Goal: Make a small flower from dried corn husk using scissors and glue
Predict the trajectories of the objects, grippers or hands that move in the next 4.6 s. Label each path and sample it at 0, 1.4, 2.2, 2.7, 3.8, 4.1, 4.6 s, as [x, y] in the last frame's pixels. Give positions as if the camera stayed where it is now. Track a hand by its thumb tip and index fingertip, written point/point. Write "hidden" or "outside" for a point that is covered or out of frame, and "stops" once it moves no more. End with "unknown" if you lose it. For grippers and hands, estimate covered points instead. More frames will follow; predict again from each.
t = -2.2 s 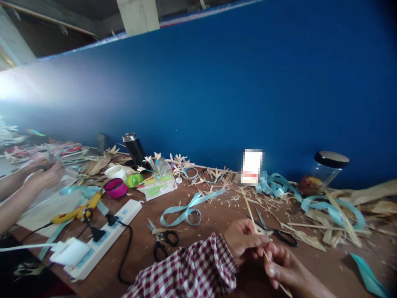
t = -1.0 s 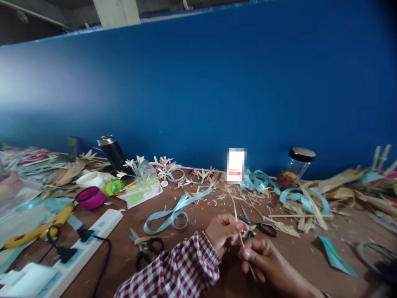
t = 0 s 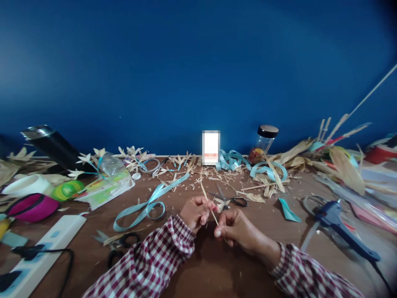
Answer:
thin dried corn husk strip: [210, 208] [209, 204] [206, 202] [205, 201] [202, 196] [210, 203] [205, 202]
left hand: [215, 201]/[212, 210] [216, 202]/[207, 207] [212, 195]/[206, 203] [210, 194]/[204, 203] [212, 197]/[212, 192] [212, 197]/[214, 202] [214, 199]/[203, 205]
right hand: [214, 232]/[221, 233] [214, 228]/[222, 229] [215, 233]/[213, 239] [215, 235]/[213, 228] [218, 213]/[214, 222] [214, 222]/[217, 229] [215, 226]/[218, 225]

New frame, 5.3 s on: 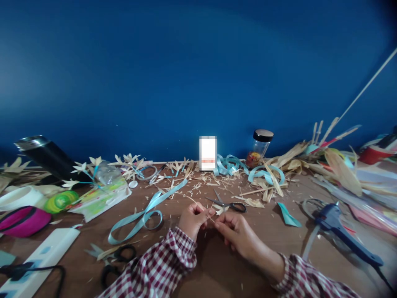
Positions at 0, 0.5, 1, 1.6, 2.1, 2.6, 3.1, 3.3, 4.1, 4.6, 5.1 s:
thin dried corn husk strip: [205, 212] [202, 212] [205, 206] [203, 208] [204, 204] [215, 213] [218, 218] [219, 218] [217, 208] [226, 216] [222, 212]
left hand: [214, 209]/[202, 217] [209, 202]/[202, 211] [211, 202]/[212, 207] [210, 203]/[200, 213] [196, 198]/[189, 202] [208, 214]/[213, 211] [212, 216]/[215, 221] [214, 214]/[216, 217] [214, 209]/[213, 216] [225, 219]/[227, 224] [216, 218]/[225, 210]
right hand: [215, 222]/[215, 229] [214, 222]/[218, 229] [217, 218]/[219, 226] [217, 219]/[215, 223] [222, 211]/[223, 217] [222, 212]/[219, 223] [225, 224]/[225, 232] [225, 223]/[228, 230] [229, 207]/[226, 210] [221, 217]/[222, 220] [222, 214]/[219, 216]

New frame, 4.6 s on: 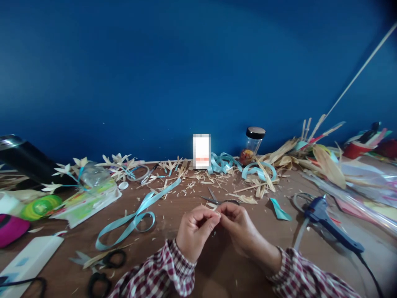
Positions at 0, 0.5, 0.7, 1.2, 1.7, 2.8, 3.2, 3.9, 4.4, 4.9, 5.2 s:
thin dried corn husk strip: [219, 214] [216, 210] [215, 211] [215, 213] [215, 212] [214, 213] [212, 213] [211, 216] [212, 213] [209, 215] [204, 206]
left hand: [218, 217]/[221, 222] [210, 217]/[218, 208] [210, 219]/[217, 206] [211, 219]/[218, 212] [210, 219]/[217, 207] [214, 216]/[216, 216] [213, 215]/[215, 218] [210, 215]/[211, 218] [208, 213]/[210, 217] [210, 210]/[204, 202] [212, 211]/[195, 197]
right hand: [214, 215]/[215, 218] [216, 212]/[213, 215] [216, 211]/[214, 217] [215, 213]/[215, 221] [215, 211]/[213, 220] [215, 214]/[216, 221] [214, 215]/[215, 222] [216, 212]/[219, 221] [216, 211]/[219, 218] [212, 219]/[213, 225] [212, 222]/[212, 229]

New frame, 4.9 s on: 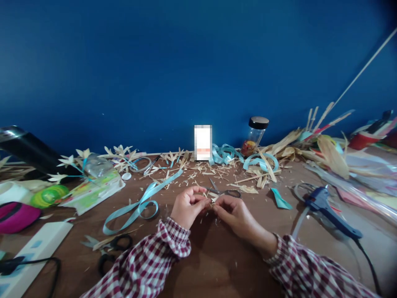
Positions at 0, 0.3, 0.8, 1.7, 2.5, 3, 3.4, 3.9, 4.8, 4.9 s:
thin dried corn husk strip: [210, 203] [206, 194] [210, 191] [218, 187] [221, 192] [218, 197] [214, 196] [215, 202] [210, 201] [224, 198]
left hand: [211, 198]/[206, 191] [214, 199]/[197, 187] [216, 204]/[195, 178] [215, 203]/[197, 177] [213, 203]/[216, 201] [212, 205]/[215, 205] [214, 210]/[219, 208] [212, 206]/[213, 206] [207, 210]/[213, 201] [216, 215]/[229, 207]
right hand: [214, 206]/[215, 212] [214, 210]/[214, 215] [216, 206]/[218, 212] [215, 203]/[217, 207] [216, 203]/[217, 206] [216, 204]/[216, 209] [219, 201]/[220, 206] [217, 202]/[218, 207] [220, 199]/[221, 204] [219, 199]/[221, 205]

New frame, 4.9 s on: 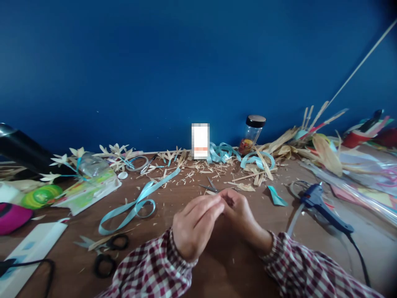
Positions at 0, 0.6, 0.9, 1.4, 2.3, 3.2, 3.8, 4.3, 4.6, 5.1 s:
thin dried corn husk strip: [221, 196] [212, 200] [209, 197] [210, 198] [212, 198] [213, 196] [212, 196] [212, 195] [211, 197] [212, 199]
left hand: [213, 213]/[226, 204] [211, 203]/[215, 201] [208, 197]/[208, 205] [209, 199]/[210, 204] [210, 200]/[212, 201] [210, 200]/[212, 197] [209, 199]/[209, 202] [207, 198]/[208, 199] [209, 197]/[210, 199] [213, 199]/[213, 199]
right hand: [217, 198]/[218, 203] [215, 201]/[214, 205] [215, 197]/[210, 194] [215, 200]/[212, 203] [217, 198]/[213, 200] [219, 197]/[216, 200] [220, 196]/[217, 199] [219, 195]/[217, 196] [218, 198]/[214, 202] [215, 200]/[214, 199]

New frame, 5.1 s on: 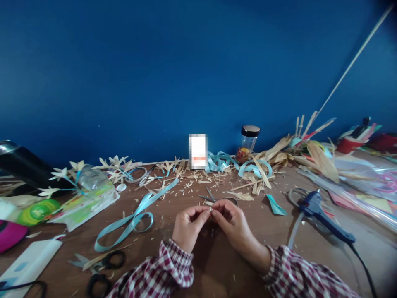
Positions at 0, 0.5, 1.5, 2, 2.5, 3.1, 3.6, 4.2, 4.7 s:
thin dried corn husk strip: [211, 210] [210, 210] [211, 210] [210, 209] [209, 209] [209, 209] [210, 207] [211, 208] [216, 240]
left hand: [211, 210]/[212, 210] [209, 209]/[210, 210] [211, 210]/[212, 211] [208, 211]/[210, 208] [206, 214]/[210, 214] [204, 214]/[207, 216] [205, 210]/[209, 210] [209, 212]/[211, 212] [209, 210]/[209, 209]

